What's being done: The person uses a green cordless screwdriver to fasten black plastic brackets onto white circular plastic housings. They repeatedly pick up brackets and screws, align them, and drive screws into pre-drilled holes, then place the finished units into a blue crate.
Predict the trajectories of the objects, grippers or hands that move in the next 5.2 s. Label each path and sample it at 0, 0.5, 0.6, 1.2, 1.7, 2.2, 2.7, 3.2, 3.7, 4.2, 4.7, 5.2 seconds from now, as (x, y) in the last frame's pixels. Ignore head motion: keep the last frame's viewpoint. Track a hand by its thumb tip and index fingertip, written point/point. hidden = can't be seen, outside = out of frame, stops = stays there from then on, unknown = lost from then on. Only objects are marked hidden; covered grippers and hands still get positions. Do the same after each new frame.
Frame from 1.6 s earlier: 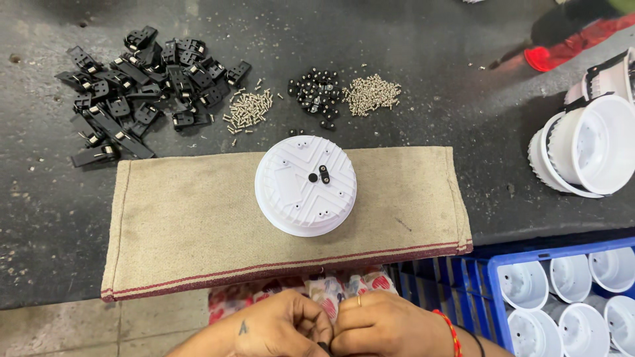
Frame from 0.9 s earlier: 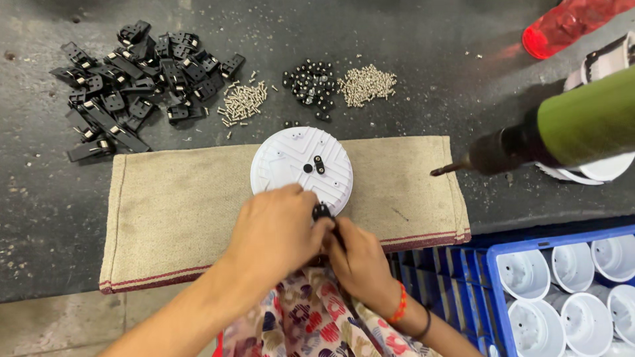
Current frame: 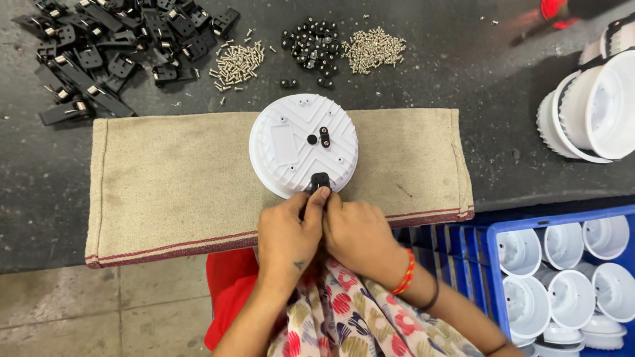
small silver screw: hidden hidden hidden hidden (337, 156) (310, 174) stops
right hand: (323, 218)/(333, 212) (383, 77)/(382, 73) (374, 76)/(378, 72) (369, 78)/(370, 74) (348, 152)/(344, 143) (321, 177)/(315, 167) (365, 71)/(363, 68) (357, 75)/(360, 71) (354, 79)/(355, 74) (362, 85)/(358, 78) (363, 81)/(363, 75) (356, 80)/(358, 75)

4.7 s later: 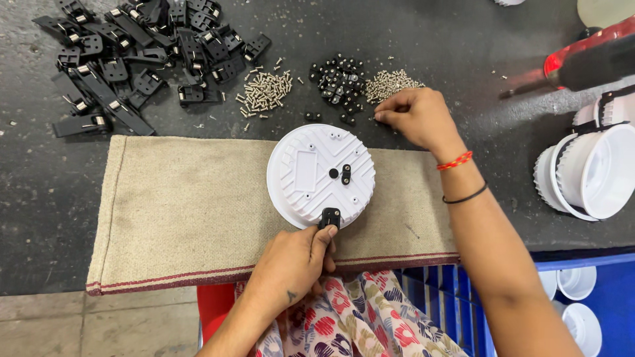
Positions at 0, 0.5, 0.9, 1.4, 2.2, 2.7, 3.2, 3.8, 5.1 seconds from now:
green electric screwdriver: (605, 61) (605, 61) (605, 61) (605, 61) (549, 147) (520, 191) (527, 201) (523, 175) (505, 134)
small silver screw: hidden hidden (369, 147) (328, 212) (333, 210) (333, 210) (333, 210) (333, 210) hidden
left hand: (331, 227)/(329, 256) (330, 226)/(328, 257) (328, 227)/(327, 256) (328, 229)/(326, 255) (331, 226)/(328, 253) (331, 229)/(334, 246) (330, 228)/(334, 244) (332, 226)/(329, 254) (332, 224)/(323, 252)
right hand: (381, 116)/(381, 109) (376, 114)/(377, 109) (367, 149)/(369, 144) (334, 220)/(330, 210) (492, 166)/(517, 140) (482, 195)/(519, 170) (477, 211)/(524, 186) (459, 188)/(501, 170) (425, 166)/(468, 136)

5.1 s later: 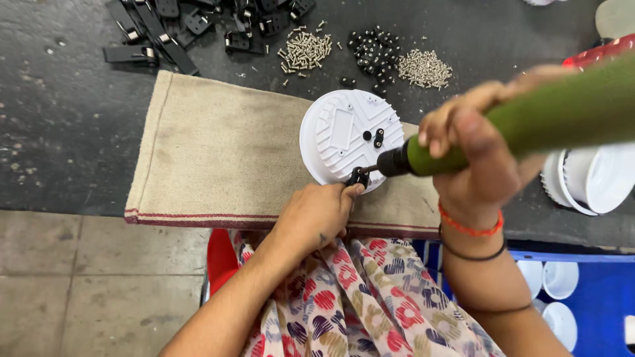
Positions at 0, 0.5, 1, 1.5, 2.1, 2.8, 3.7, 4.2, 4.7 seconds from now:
white round plastic housing: (352, 143) (357, 176) (365, 153) (367, 149) stops
black spring bracket: (358, 178) (354, 163) (367, 130) (380, 98) stops
black spring bracket: (245, 44) (245, 44) (245, 44) (245, 44) (245, 44) (245, 44) (245, 44) (235, 51) (391, 165)
green electric screwdriver: (526, 121) outside outside (589, 164) (571, 163) (569, 164) outside (632, 137) outside
left hand: (357, 186)/(343, 216) (370, 150)/(312, 161) (387, 141)/(370, 101) (363, 122)/(365, 89) (359, 120)/(361, 89) (358, 117)/(361, 87) (261, 43)/(263, 31) (247, 61)/(236, 33) (401, 172)/(401, 147)
right hand: (475, 116)/(520, 90) outside (632, 138)/outside (521, 149)/(559, 136) (501, 151)/(548, 135) (495, 148)/(545, 130) outside (606, 221)/(584, 194) outside

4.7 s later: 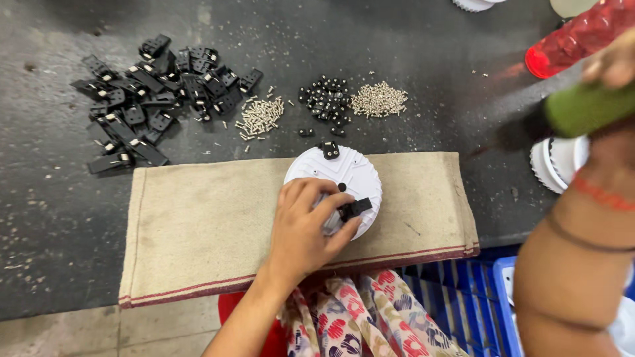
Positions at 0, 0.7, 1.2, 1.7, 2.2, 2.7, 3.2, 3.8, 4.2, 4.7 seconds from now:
black spring bracket: (354, 208) (354, 209) (353, 208) (353, 207) (352, 207) (389, 322) (381, 291) (358, 311) (357, 334) (346, 239)
green electric screwdriver: (587, 107) (494, 170) (487, 166) (492, 179) (488, 188) (560, 178) (592, 39) stops
right hand: outside (476, 167)/(501, 143) (452, 160)/(485, 131) (487, 171)/(515, 145) (465, 179)/(501, 151) (588, 196)/(606, 176) (554, 286)/(569, 266) (372, 321)/(373, 304) (372, 340)/(370, 318) (350, 262)/(359, 254)

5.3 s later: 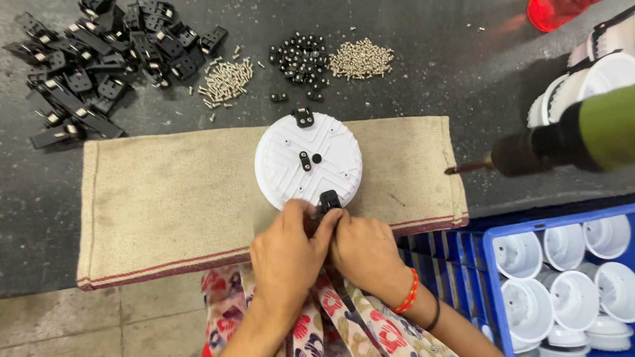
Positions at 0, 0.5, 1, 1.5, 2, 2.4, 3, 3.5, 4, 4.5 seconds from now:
black spring bracket: (328, 203) (327, 203) (328, 193) stops
small silver screw: hidden hidden (399, 71) (371, 142) (334, 186) stops
small silver screw: hidden hidden hidden hidden hidden hidden (395, 72) (391, 79) (324, 184) (325, 184)
left hand: (339, 212)/(310, 214) (330, 210)/(322, 231) (330, 205)/(332, 228) stops
right hand: (334, 231)/(345, 225) (332, 248)/(343, 242) (404, 70)/(405, 64) (375, 137)/(373, 131) (337, 188)/(335, 178) (363, 194)/(343, 180) (399, 72)/(399, 68) (389, 75)/(389, 69) (329, 188)/(327, 178) (345, 201)/(324, 183)

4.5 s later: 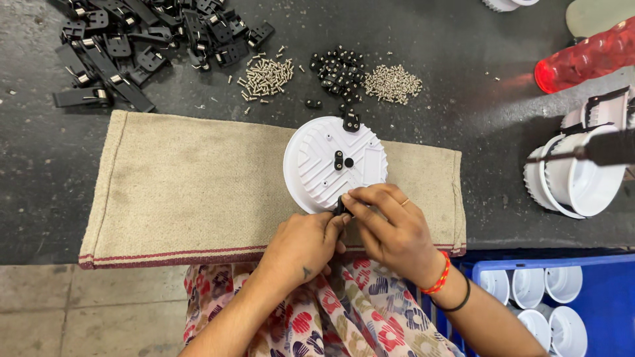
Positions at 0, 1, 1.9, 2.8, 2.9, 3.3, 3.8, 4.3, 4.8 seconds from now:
green electric screwdriver: (615, 148) (541, 154) (514, 198) (514, 196) (512, 183) outside outside (606, 150) (527, 185)
right hand: (362, 219)/(347, 198) (550, 139)/(588, 118) (475, 173)/(525, 162) (440, 188)/(481, 163) (467, 198)/(495, 158) outside outside outside/(626, 126) (579, 205)/(533, 161)

